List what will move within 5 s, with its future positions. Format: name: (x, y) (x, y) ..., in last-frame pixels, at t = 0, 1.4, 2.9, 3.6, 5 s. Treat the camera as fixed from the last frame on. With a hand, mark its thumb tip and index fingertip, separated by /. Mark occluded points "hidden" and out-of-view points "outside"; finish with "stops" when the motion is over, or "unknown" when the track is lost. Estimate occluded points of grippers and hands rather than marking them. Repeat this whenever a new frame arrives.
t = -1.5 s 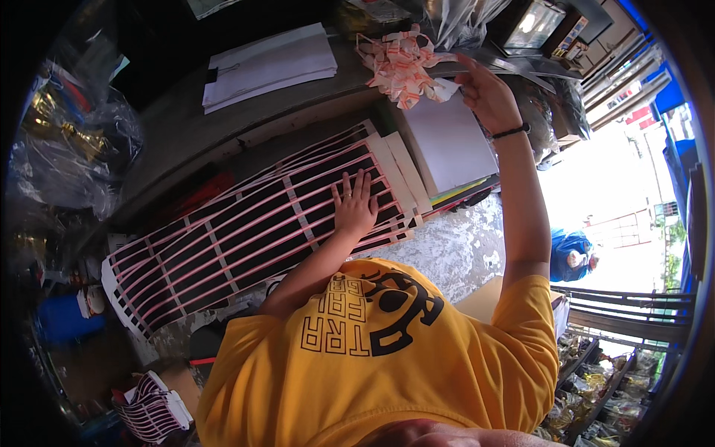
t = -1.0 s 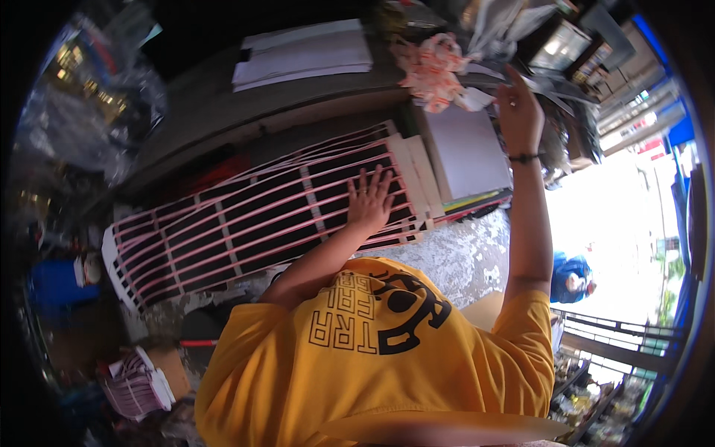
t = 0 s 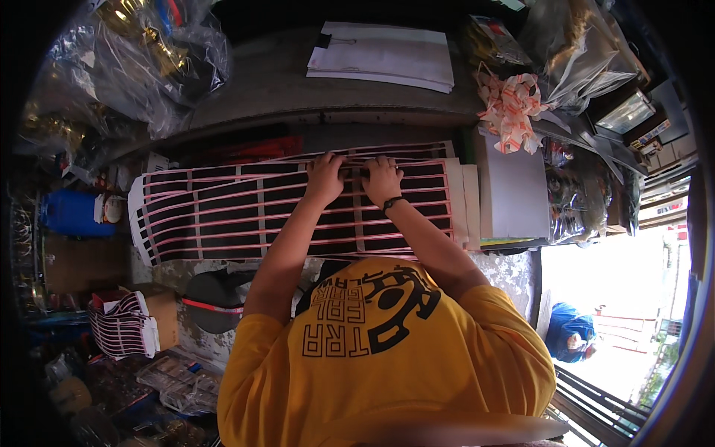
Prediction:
left hand: (341, 173)/(344, 162) (361, 164)/(356, 163) (355, 167)/(353, 163) (355, 163)/(351, 163) (361, 197)/(357, 174)
right hand: (363, 179)/(367, 168) (363, 169)/(365, 169) (364, 164)/(362, 163) (370, 168)/(364, 166) (378, 184)/(379, 182)

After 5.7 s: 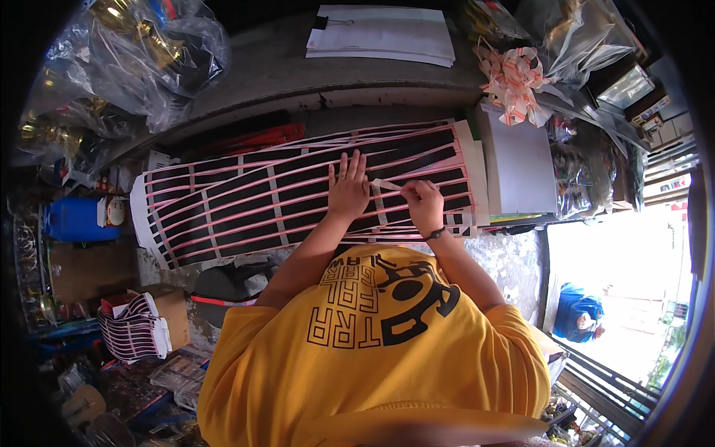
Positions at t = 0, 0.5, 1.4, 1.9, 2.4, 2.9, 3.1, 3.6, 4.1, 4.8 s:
pink and white tape backing strip: (389, 186) (402, 208) (412, 230) (425, 232) (428, 231) (515, 225) (547, 230) (526, 81) (514, 88) (559, 140)
right hand: (406, 191)/(408, 188) (431, 219)/(433, 217) (450, 239)/(451, 241) (470, 239)/(472, 237) (474, 240)/(477, 238) (555, 227)/(557, 225) (569, 242)/(574, 237) (525, 77)/(520, 63) (515, 75)/(501, 58) (539, 49)/(560, 17)

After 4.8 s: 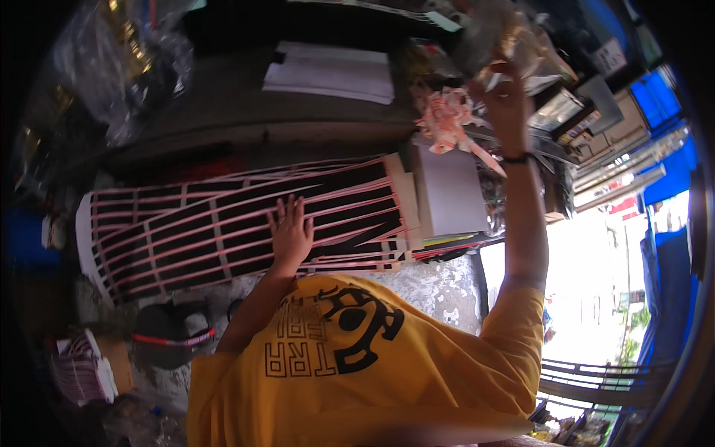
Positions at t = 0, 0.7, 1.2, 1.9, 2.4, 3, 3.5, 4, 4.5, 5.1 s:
black sheet with pink tape stripes: (274, 227) (274, 227) (274, 227) (258, 225) (261, 225) (257, 224) (259, 224) (261, 224) stops
left hand: (310, 220)/(301, 198) (262, 217)/(253, 194) (224, 225)/(214, 204) (194, 211)/(189, 203) (202, 202)/(199, 198) (225, 188)/(222, 191) (224, 186)/(222, 190) (221, 183)/(221, 184) (212, 218)/(212, 202) (214, 214)/(215, 197)
right hand: (470, 86)/(492, 57) (287, 206)/(283, 199) (238, 213)/(240, 194) (221, 210)/(229, 191) (225, 202)/(231, 199) (225, 196)/(230, 193) (223, 197)/(224, 194) (222, 199)/(227, 197) (223, 195)/(224, 194) (216, 196)/(219, 192)

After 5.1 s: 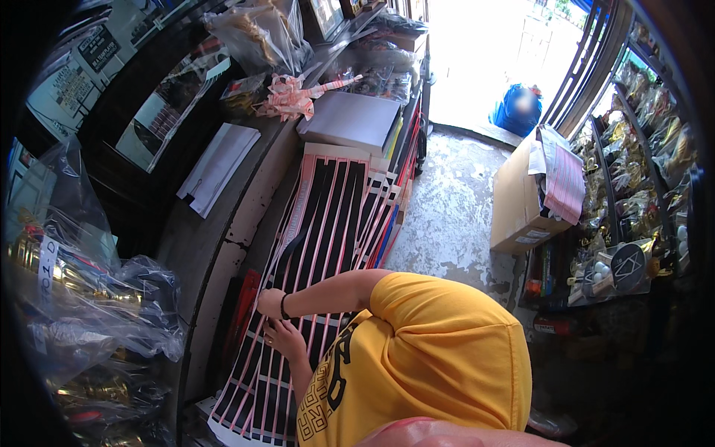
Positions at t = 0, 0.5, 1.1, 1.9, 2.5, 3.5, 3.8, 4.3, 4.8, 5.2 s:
black sheet with pink tape stripes: (307, 282) (308, 282) (308, 283) (308, 282) (310, 315) (307, 319) (306, 320) (306, 324) (301, 320) (301, 320)
pink and white tape backing strip: hidden hidden hidden hidden (282, 303) (301, 302) (301, 304) (313, 303) (310, 299) (320, 292)
left hand: (283, 322)/(270, 315) (283, 320)/(273, 314) (284, 318)/(274, 314) (283, 321)/(271, 318) (289, 318)/(271, 309) (288, 316)/(271, 308) (304, 319)/(284, 311) (313, 324)/(294, 316) (300, 316)/(285, 306) (299, 316)/(287, 304)
right hand: (270, 314)/(269, 310) (274, 316)/(273, 311) (273, 317)/(270, 311) (275, 321)/(270, 314) (286, 298)/(281, 297) (311, 289)/(307, 289) (310, 301)/(305, 295) (325, 294)/(326, 290) (325, 289)/(326, 284) (336, 277)/(336, 272)

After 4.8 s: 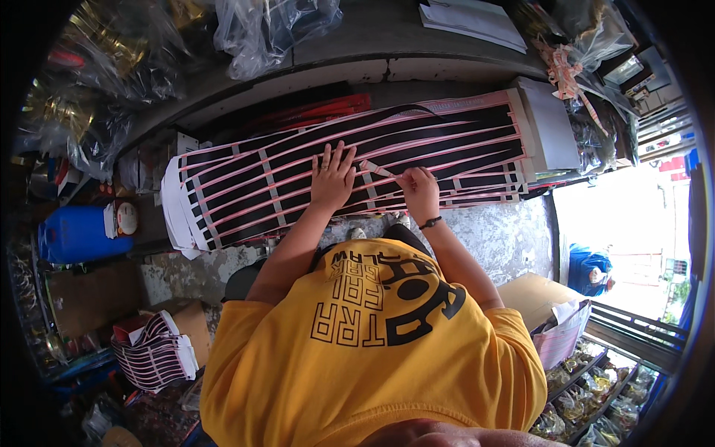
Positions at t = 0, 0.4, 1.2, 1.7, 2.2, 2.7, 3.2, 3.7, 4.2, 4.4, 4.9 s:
black sheet with pink tape stripes: (341, 171) (340, 171) (340, 172) (340, 173) (341, 173) (353, 167) (361, 165) stops
pink and white tape backing strip: (381, 171) (391, 177) (400, 190) (410, 198) (420, 203) (564, 175) (572, 64) (548, 61) hidden hidden hidden
right hand: (400, 181)/(406, 179) (416, 185)/(421, 182) (434, 199)/(439, 198) (450, 206)/(456, 205) (463, 210)/(468, 208) (580, 175)/(585, 168) (573, 58)/(580, 60) (547, 70)/(552, 49) (557, 46)/(559, 41) (556, 30)/(562, 32) (446, 127)/(452, 127)

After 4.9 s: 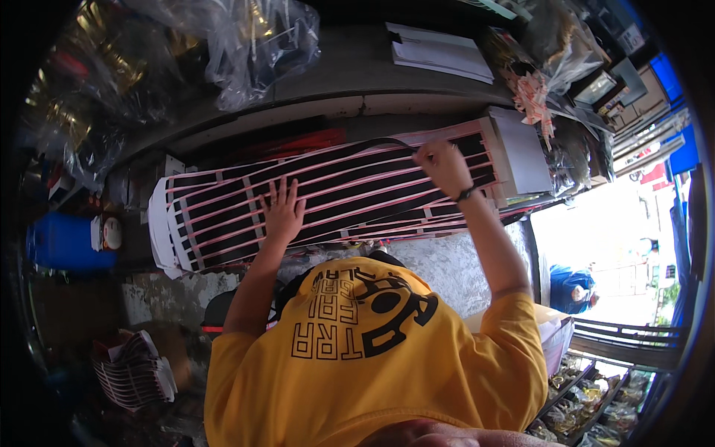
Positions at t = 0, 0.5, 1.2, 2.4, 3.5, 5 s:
black sheet with pink tape stripes: (318, 196) (352, 191) (350, 198) (358, 188) (407, 179) (385, 187)
left hand: (304, 202)/(296, 180) (337, 191)/(329, 170) (331, 192)/(325, 171) (324, 192)/(318, 172) (382, 183)/(372, 164) (318, 187)/(313, 165)
right hand: (416, 158)/(421, 158) (418, 197)/(426, 193) (443, 191)/(443, 196) (498, 174)/(498, 177) (552, 160)/(559, 166) (325, 171)/(333, 154)

